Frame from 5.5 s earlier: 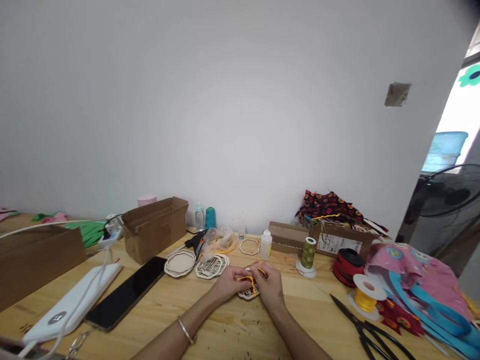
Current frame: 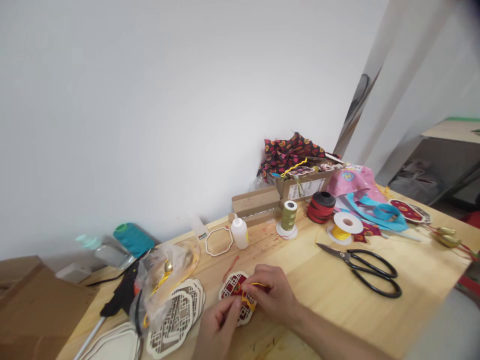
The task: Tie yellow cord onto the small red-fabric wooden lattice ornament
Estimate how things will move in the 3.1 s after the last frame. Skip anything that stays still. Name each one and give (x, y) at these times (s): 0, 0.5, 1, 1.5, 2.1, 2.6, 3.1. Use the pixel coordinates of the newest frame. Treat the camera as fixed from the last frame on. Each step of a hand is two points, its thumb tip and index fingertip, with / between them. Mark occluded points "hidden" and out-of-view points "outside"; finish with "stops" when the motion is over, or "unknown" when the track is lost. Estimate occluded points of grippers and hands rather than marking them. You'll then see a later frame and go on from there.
yellow cord: (249, 295) (249, 295) (239, 295) (234, 290) (234, 288) (235, 289) hidden
red-fabric wooden lattice ornament: (237, 297) (238, 295) (236, 296) (236, 290) (235, 287) (236, 286) hidden
left hand: (244, 299)/(251, 299) (246, 302)/(253, 304) (245, 301)/(251, 308) (242, 292)/(242, 315) (244, 293)/(248, 305) unknown
right hand: (244, 286)/(241, 291) (247, 275)/(251, 286) (246, 297)/(232, 304) (247, 299)/(231, 293) (247, 300)/(239, 305) (246, 304)/(237, 297) unknown

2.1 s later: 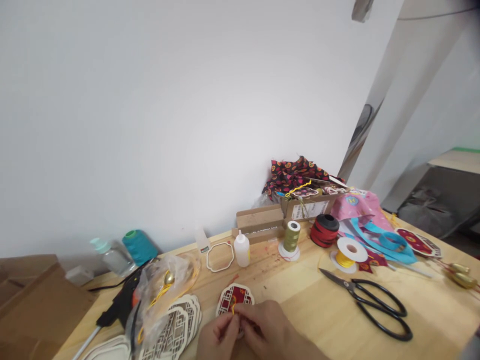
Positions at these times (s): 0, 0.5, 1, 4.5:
yellow cord: (234, 308) (234, 310) hidden (244, 311)

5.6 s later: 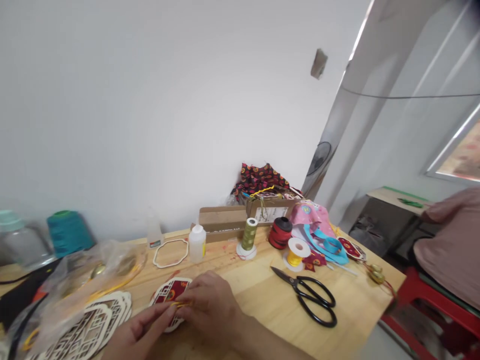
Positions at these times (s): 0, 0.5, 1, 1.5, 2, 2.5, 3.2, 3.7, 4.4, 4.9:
red-fabric wooden lattice ornament: (172, 303) (175, 300) (167, 303) (165, 309) (165, 309) (164, 317) (166, 310) stops
right hand: (174, 313)/(175, 302) (179, 309)/(175, 303) (185, 299)/(178, 299) (192, 290)/(184, 294) (186, 300)/(177, 305) (178, 318)/(175, 307) (177, 312)/(174, 310) (179, 310)/(176, 310) (181, 304)/(172, 305) (188, 293)/(181, 300)

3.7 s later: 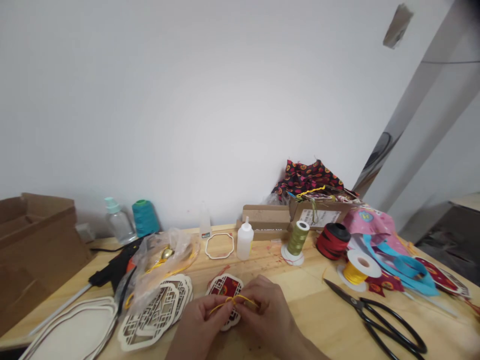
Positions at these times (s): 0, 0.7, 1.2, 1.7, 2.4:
right hand: (236, 303)/(234, 303) (239, 298)/(231, 297) (245, 289)/(238, 294) stops

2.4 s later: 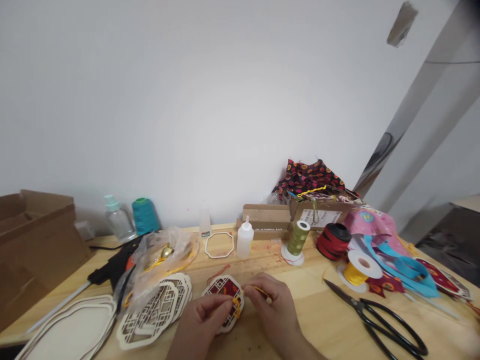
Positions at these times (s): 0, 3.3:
right hand: (247, 286)/(240, 293) (239, 302)/(238, 309)

